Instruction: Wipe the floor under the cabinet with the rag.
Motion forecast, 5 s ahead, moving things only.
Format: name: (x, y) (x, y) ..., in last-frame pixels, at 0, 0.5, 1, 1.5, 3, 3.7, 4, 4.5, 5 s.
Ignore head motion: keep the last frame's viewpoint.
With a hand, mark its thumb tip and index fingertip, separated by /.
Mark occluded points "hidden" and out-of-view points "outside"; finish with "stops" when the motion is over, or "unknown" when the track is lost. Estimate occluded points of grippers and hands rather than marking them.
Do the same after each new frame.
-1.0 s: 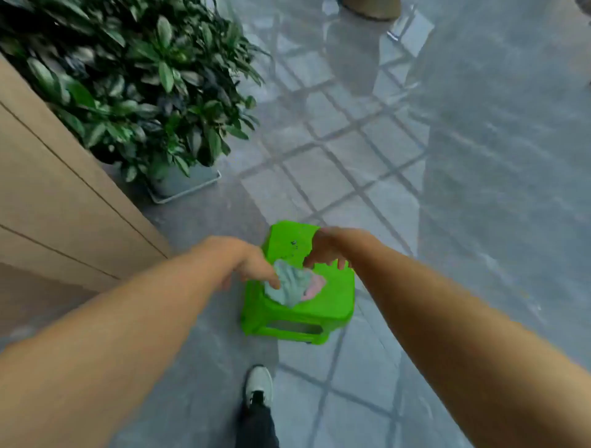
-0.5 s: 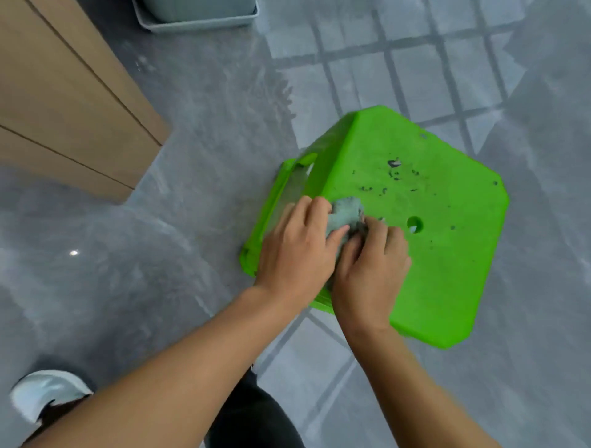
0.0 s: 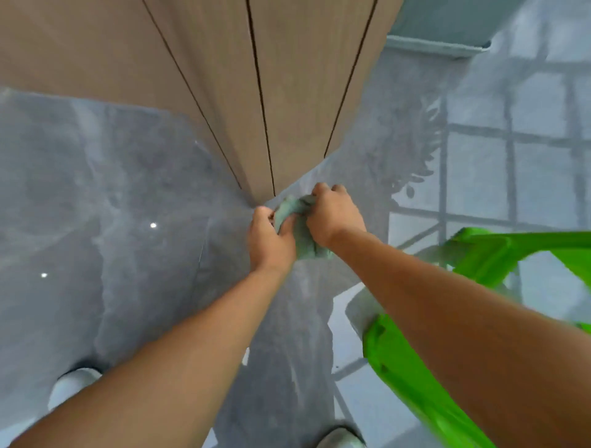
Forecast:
green and pink rag: (300, 224) (309, 194) (278, 215) (227, 233) (36, 147) (130, 122) (175, 154) (262, 229) (312, 257)
left hand: (290, 218)/(282, 222) (231, 244)/(210, 223) (227, 246)/(207, 226) (189, 249)/(161, 229) (195, 257)/(164, 232) (192, 252)/(162, 231) (191, 251)/(161, 232) (214, 229)/(193, 232) (305, 251)/(306, 251)
right hand: (316, 209)/(317, 198) (293, 208)/(314, 174) (244, 230)/(283, 201) (212, 266)/(217, 225) (49, 166)/(36, 147) (143, 147)/(157, 125) (176, 183)/(198, 163) (263, 260)/(277, 229) (316, 288)/(314, 265)

